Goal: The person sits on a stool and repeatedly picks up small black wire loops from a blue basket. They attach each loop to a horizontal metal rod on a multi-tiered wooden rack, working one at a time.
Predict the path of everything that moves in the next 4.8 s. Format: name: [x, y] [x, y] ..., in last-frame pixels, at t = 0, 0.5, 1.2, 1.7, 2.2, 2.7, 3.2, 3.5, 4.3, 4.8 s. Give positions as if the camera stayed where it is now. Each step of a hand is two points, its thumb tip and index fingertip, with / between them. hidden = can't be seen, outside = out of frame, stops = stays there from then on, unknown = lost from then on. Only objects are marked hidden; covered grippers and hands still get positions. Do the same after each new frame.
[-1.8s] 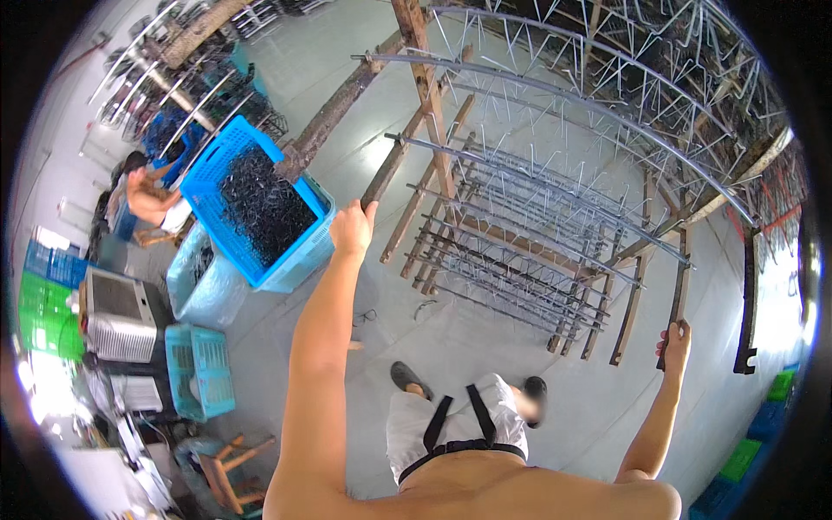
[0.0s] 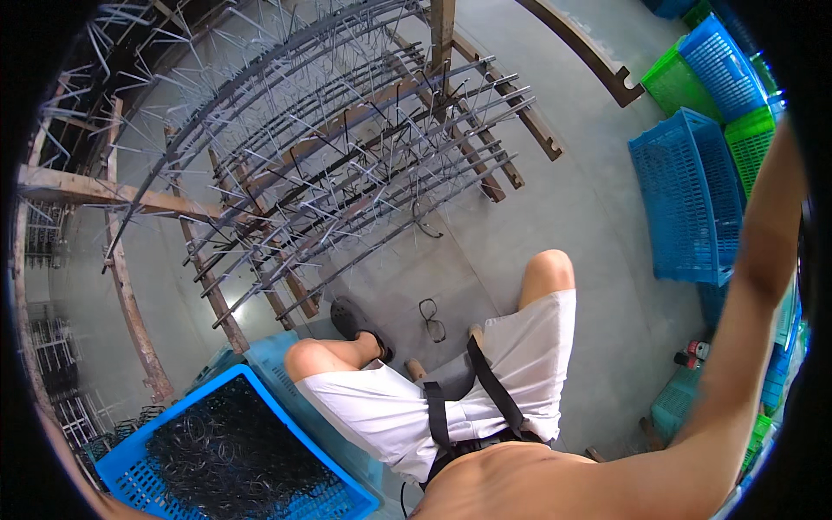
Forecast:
bundle of dark hooked metal rods: [370, 182] [370, 182] [370, 182] [370, 182] [370, 182] [352, 200] [351, 202] [338, 200] [371, 251] [657, 300]
black eyeglass frame: [426, 217] [426, 238] [421, 313] hidden hidden hidden hidden hidden hidden hidden

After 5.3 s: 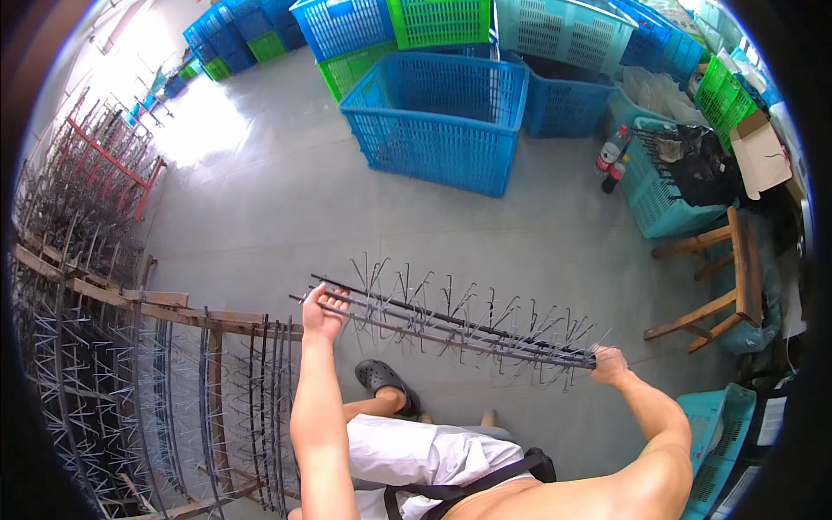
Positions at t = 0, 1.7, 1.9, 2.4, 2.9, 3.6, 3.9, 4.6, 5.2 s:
bundle of dark hooked metal rods: [455, 331] [290, 436] stops
gray hooked metal rod: [215, 430] [215, 430] [215, 430] [215, 430] [215, 430] [269, 422] [289, 446] [293, 427] [293, 427]
left hand: [318, 287]/[333, 288] outside outside outside outside outside outside outside unknown
right hand: [593, 366]/[593, 357] [264, 308]/[256, 298] [267, 305]/[258, 295] [267, 304]/[259, 293] [227, 332]/[228, 325] [263, 327]/[266, 332] [269, 342]/[282, 351] [291, 354]/[291, 350] outside

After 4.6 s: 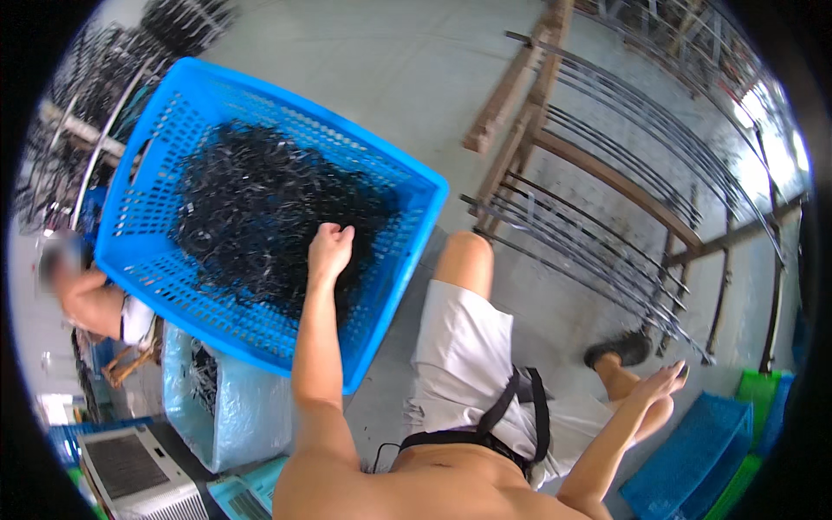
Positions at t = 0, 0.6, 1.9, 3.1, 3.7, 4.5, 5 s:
blue plastic basket of black frames: [266, 221] [279, 218] [292, 197] [302, 183] stops
black eyeglass frame: hidden hidden hidden [378, 232] [461, 218] [618, 314] [671, 391]
black eyeglass frame: hidden hidden hidden hidden hidden [573, 382] [609, 372]
left hand: [347, 223]/[338, 224] [124, 199]/[106, 201] [364, 185]/[336, 178] [361, 246]/[349, 232] [417, 252]/[411, 252] [566, 372]/[581, 363] [606, 360]/[621, 353]
right hand: [673, 359]/[673, 355] [371, 388]/[355, 365] [371, 374]/[363, 361] [384, 258]/[399, 226] [464, 259]/[480, 260] [619, 356]/[601, 348] [676, 396]/[674, 390]

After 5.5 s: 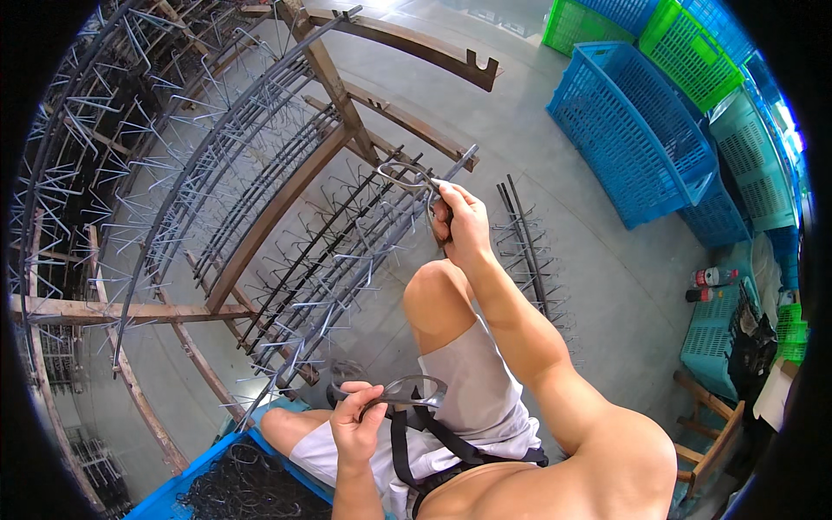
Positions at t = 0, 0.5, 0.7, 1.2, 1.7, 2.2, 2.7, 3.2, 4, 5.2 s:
black eyeglass frame: [419, 195] [413, 204] [404, 208] [404, 207] [400, 206] [409, 196] stops
black eyeglass frame: [403, 393] [397, 382] [398, 383] [378, 376] [379, 381] [374, 396] [381, 255] [366, 241] [370, 242] [367, 250]
black eyeglass frame: hidden hidden hidden hidden hidden hidden [361, 384] [377, 402] [363, 378] [338, 289]
left hand: [380, 405]/[376, 394] [381, 415]/[370, 403] [379, 418]/[373, 407] [389, 410]/[380, 388] [391, 412]/[381, 392] [378, 406]/[364, 395] [362, 403]/[331, 380] [348, 424]/[346, 400] [331, 423]/[341, 405] [256, 451]/[246, 463]
right hand: [444, 185]/[434, 189] [430, 201]/[421, 191] [420, 209]/[417, 192] [420, 205]/[416, 193] [416, 203]/[415, 188] [429, 191]/[426, 179] [407, 249]/[393, 247] [391, 225]/[381, 227] [377, 240]/[378, 227] [357, 282]/[353, 268]

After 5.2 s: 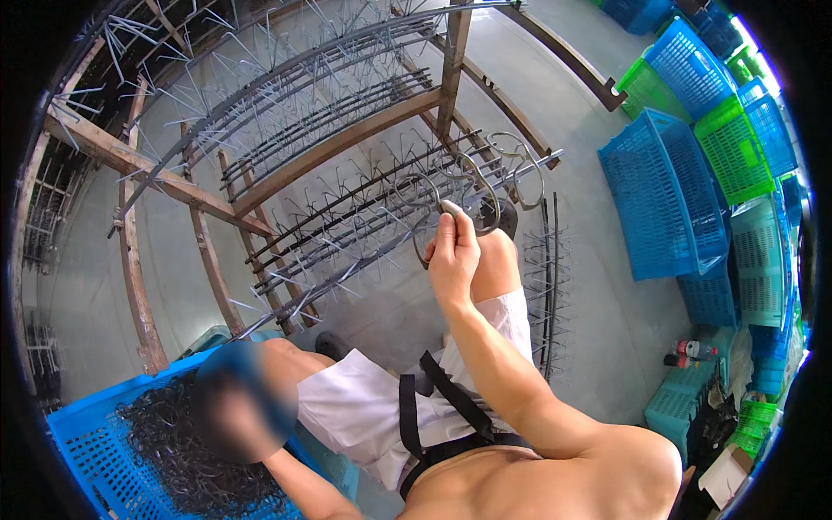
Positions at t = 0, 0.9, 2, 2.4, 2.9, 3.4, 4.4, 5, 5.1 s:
black eyeglass frame: [422, 218] [398, 223] [415, 224] stops
black eyeglass frame: hidden [220, 384] [230, 412] [238, 426] [246, 441] [245, 448] [366, 241] [363, 252] [362, 253]
black eyeglass frame: hidden hidden [240, 392] [256, 429] [233, 401] [245, 437] [288, 380] [282, 383] [280, 382]
left hand: [235, 377]/[216, 388] [240, 384]/[232, 378] [263, 426]/[240, 426] [234, 434]/[238, 427] [213, 439]/[228, 433] [206, 432]/[224, 434] [247, 415]/[246, 395] [240, 409]/[246, 393] [242, 409]/[247, 390]
right hand: [446, 218]/[443, 205] [416, 215]/[418, 201] [252, 417]/[253, 411] [245, 421]/[235, 411] [272, 436]/[250, 431] [268, 442]/[246, 442] [387, 246]/[384, 229] [382, 252]/[376, 236] [382, 253]/[376, 237]

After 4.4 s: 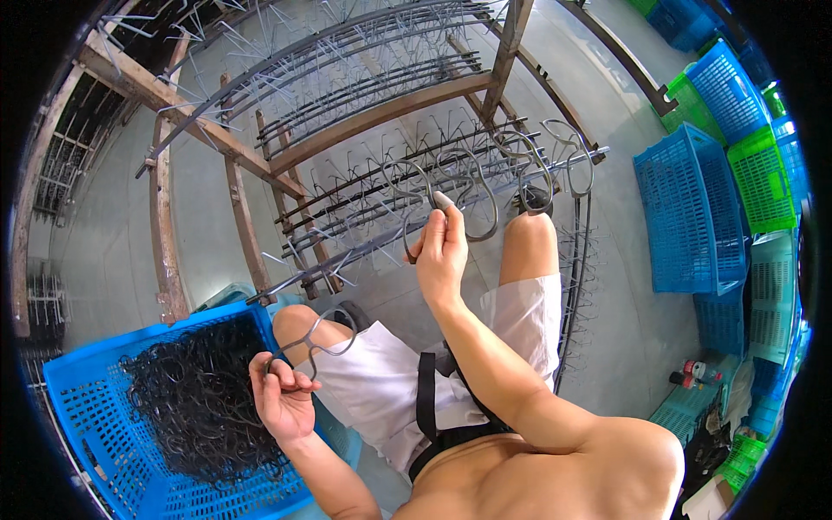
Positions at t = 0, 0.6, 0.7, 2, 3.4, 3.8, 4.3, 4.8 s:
black eyeglass frame: [312, 344] [305, 347] [302, 346] [361, 372] [352, 245] [340, 242] [349, 240] [352, 240]
black eyeglass frame: hidden hidden hidden hidden [236, 367] [242, 359] [268, 349] [277, 352]
left hand: [263, 377]/[265, 356] [256, 371]/[265, 354] [259, 371]/[266, 351] [297, 356]/[313, 351] [229, 394]/[240, 388] [229, 398]/[240, 387] [251, 386]/[265, 379] [261, 385]/[274, 378]
right hand: [434, 215]/[431, 198] [428, 220]/[422, 204] [428, 221]/[422, 205] [380, 353]/[364, 336] [360, 248]/[365, 224] [352, 251]/[357, 225] [357, 247]/[364, 221] [361, 247]/[368, 218]

